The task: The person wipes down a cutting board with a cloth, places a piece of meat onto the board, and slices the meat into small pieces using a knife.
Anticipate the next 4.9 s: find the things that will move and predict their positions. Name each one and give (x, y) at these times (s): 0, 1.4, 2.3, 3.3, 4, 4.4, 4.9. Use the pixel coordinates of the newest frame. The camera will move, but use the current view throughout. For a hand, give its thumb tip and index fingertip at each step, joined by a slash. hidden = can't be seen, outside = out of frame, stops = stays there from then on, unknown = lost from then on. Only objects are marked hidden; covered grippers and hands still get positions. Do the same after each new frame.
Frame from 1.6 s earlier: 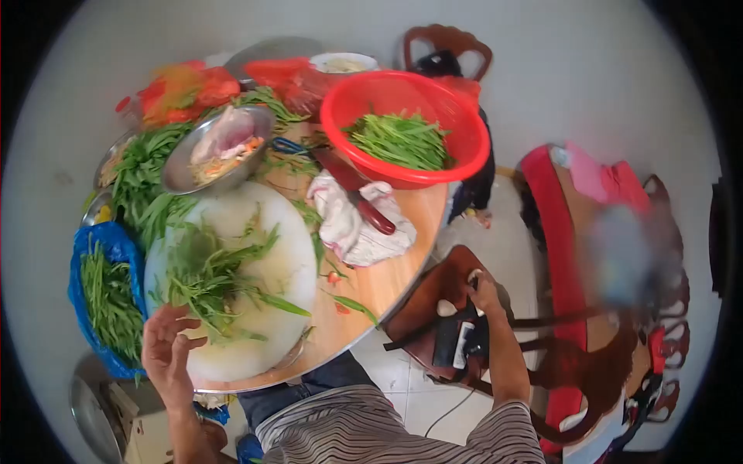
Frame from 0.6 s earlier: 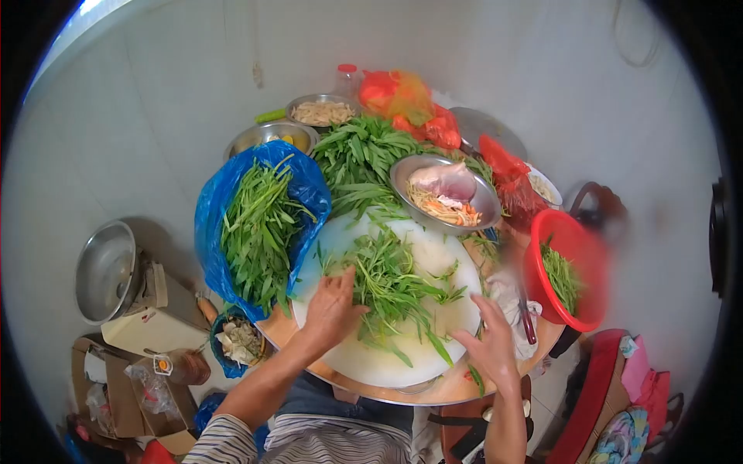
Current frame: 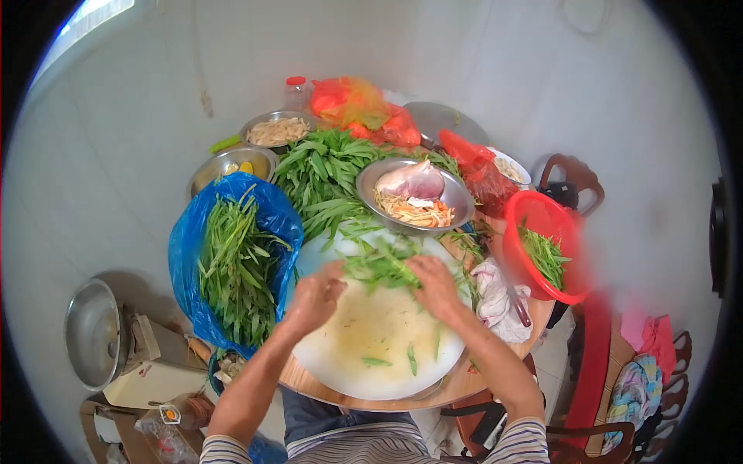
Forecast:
cleaver with red-brown handle: (511, 290) (521, 281) (344, 306) (253, 335) (246, 333) (238, 340) (223, 354)
small white cloth with red trim: (490, 290) (490, 290) (491, 292) (360, 359) (309, 356) (354, 253) (431, 281)
bunch of leafy green scraps: (381, 266) (461, 241) (457, 247) stops
left hand: (340, 291)/(343, 273) (447, 270)/(459, 251) (353, 350)/(367, 335) (267, 375)/(287, 369) (268, 382)/(285, 359) (254, 386)/(273, 364) (243, 401)/(258, 380)
right hand: (411, 290)/(407, 262) (519, 302)/(528, 285) (493, 306)/(512, 279) (344, 392)/(339, 364) (326, 365)/(303, 359) (356, 265)/(343, 249) (432, 303)/(430, 277)

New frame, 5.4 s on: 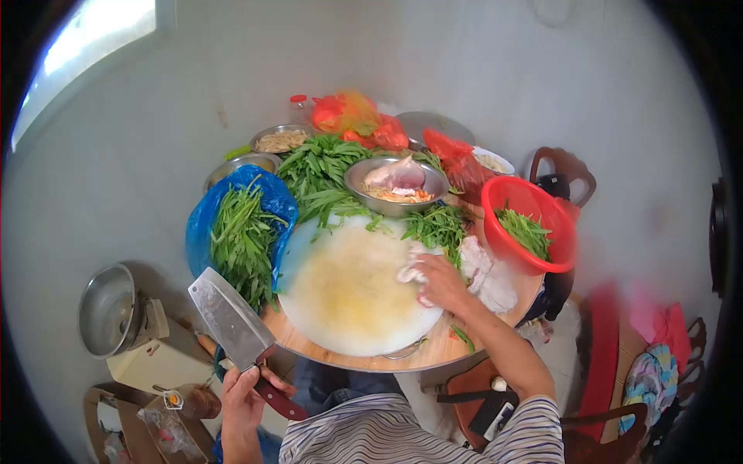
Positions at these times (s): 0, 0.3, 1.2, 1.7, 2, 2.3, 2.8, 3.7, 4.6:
cleaver with red-brown handle: (236, 327) (243, 351) (447, 260) (460, 237) (458, 243) (457, 243) (457, 245) (454, 242) (447, 233)
small white cloth with red trim: (416, 269) (457, 259) (474, 258) stops
large piece of raw pork: (396, 175) (396, 175) (396, 175) (405, 175) (407, 178) (405, 180) (398, 180) (398, 146) (393, 138)
left hand: (250, 369)/(267, 350) (264, 395)/(279, 371) (435, 246)/(431, 252) (400, 178)/(395, 155) (405, 177)/(407, 154) (404, 179)/(406, 154) (403, 179)/(404, 168) (400, 144)/(400, 131) (385, 122)/(392, 118)
right hand: (421, 291)/(414, 269) (459, 283)/(455, 262) (442, 282)/(447, 269) (440, 275)/(442, 276) (434, 282)/(439, 280) (428, 284)/(436, 279) (428, 285)/(437, 282) (429, 279)/(436, 275) (439, 274)/(441, 271)

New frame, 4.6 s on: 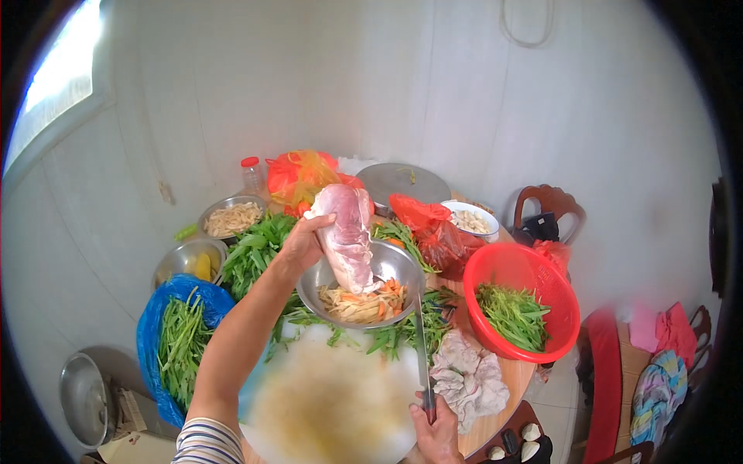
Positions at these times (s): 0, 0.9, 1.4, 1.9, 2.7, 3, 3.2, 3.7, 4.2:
cleaver with red-brown handle: (423, 353) (401, 397) (394, 419) (382, 410) (382, 401) (381, 401) (393, 401) (404, 404) (359, 429)
large piece of raw pork: (346, 234) (334, 413) (325, 440) (330, 436) (322, 384) (326, 379) (329, 376) (341, 414) (323, 427)
left hand: (333, 216)/(343, 203) (328, 421)/(337, 383) (293, 446)/(296, 402) (306, 443)/(301, 406) (299, 387)/(293, 382) (318, 385)/(291, 354) (322, 385)/(302, 347) (333, 448)/(350, 427) (307, 451)/(290, 423)
right hand: (414, 405)/(417, 397) (421, 441)/(413, 440) (416, 460)/(413, 455) (398, 451)/(399, 447) (400, 446)/(401, 438) (395, 445)/(396, 438) (407, 444)/(408, 438) (411, 448)/(413, 445) outside

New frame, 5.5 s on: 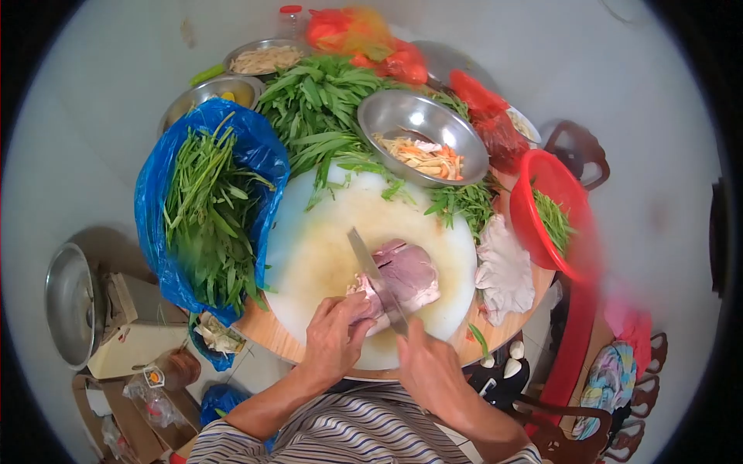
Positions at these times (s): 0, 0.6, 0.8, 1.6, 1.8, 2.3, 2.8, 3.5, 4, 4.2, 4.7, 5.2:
cleaver with red-brown handle: (378, 282) (377, 286) (381, 291) (403, 331) (388, 296) (425, 339) (487, 286) (476, 275) (471, 255) (475, 252) (458, 293) (425, 314)
large piece of raw pork: (403, 278) (402, 279) (403, 281) (406, 282) (405, 270) (402, 265) (412, 262) (419, 260) stops
small piece of raw pork: hidden hidden hidden hidden (367, 313) (363, 309) (363, 309) (363, 309) (363, 309) (363, 309) (376, 310) (381, 324)
left hand: (370, 322)/(364, 296) (370, 321)/(366, 294) (362, 317)/(359, 291) (357, 313)/(352, 296) (359, 323)/(362, 311) (349, 281)/(337, 248) (411, 296)/(412, 219) (309, 234)/(293, 195) (288, 191)/(275, 167) (286, 196)/(272, 169) (368, 317)/(360, 268) (366, 334)/(381, 288)
right hand: (398, 343)/(413, 340) (395, 343)/(409, 341) (399, 350)/(414, 347) (429, 387)/(444, 382) (405, 347)/(421, 341) (463, 387)/(469, 362) (494, 328)/(487, 329) (468, 322)/(471, 308) (462, 298)/(465, 290) (466, 297)/(470, 289) (473, 340)/(484, 327) (460, 346)/(471, 346)

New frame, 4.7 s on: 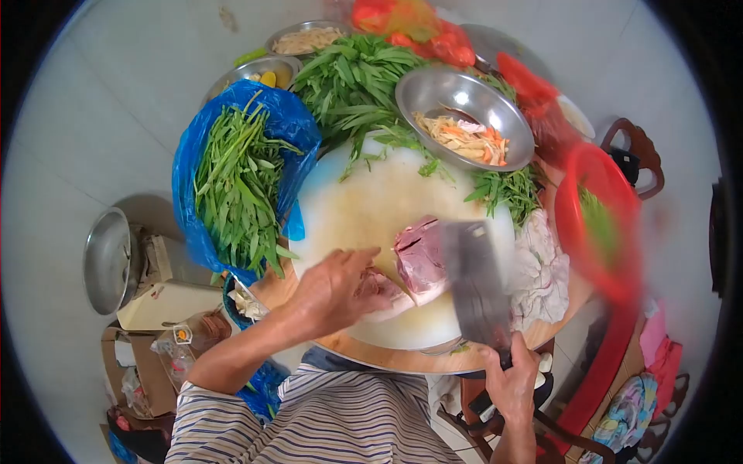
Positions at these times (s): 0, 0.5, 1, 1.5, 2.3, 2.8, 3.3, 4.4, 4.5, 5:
cleaver with red-brown handle: (478, 290) (438, 307) (440, 280) (451, 276) (420, 274) (416, 291) (406, 286) (393, 295) (379, 267) (372, 261)
small piece of raw pork: (381, 295) (383, 309) (396, 293) (383, 295) (392, 288) (396, 285) (386, 287) (379, 293) (377, 284) (373, 287)
left hand: (376, 301)/(374, 248) (371, 319)/(391, 272) (370, 309)/(396, 292) (365, 310)/(377, 297) (391, 307)/(394, 297) (393, 308)/(402, 297) (385, 306)/(390, 293) (378, 302)/(379, 290) (378, 301)/(380, 288) (372, 297)/(374, 283)
right hand: (484, 346)/(500, 334) (469, 350)/(482, 352) (465, 326)/(477, 331) (468, 337)/(477, 342) (441, 338)/(450, 333) (434, 351)/(446, 351) (431, 346)/(443, 345) (428, 360)/(437, 353) (408, 328)/(417, 322) (409, 332)/(417, 320)

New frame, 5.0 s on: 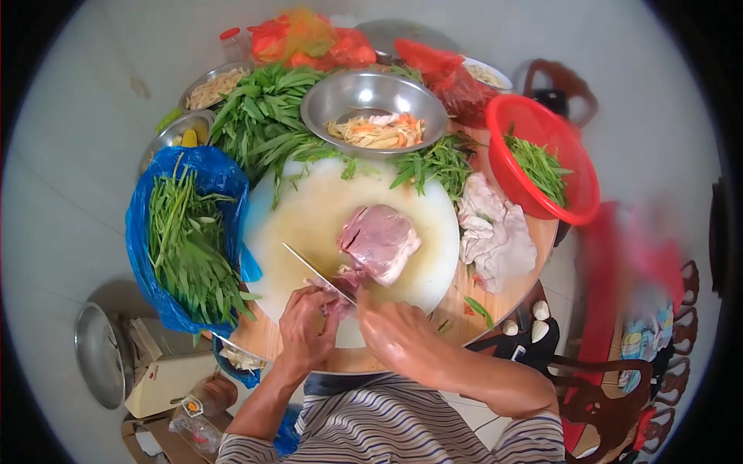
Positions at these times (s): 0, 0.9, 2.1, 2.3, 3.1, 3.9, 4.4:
cleaver with red-brown handle: (323, 276) (356, 274) (361, 278) (347, 286) (354, 298) (322, 283) (341, 293)
right hand: (380, 330)/(384, 316) (401, 322)/(411, 318) (407, 331)/(418, 321) (396, 333)/(407, 325) (407, 343)/(417, 331) (380, 325)/(385, 313) (398, 333)/(402, 317)

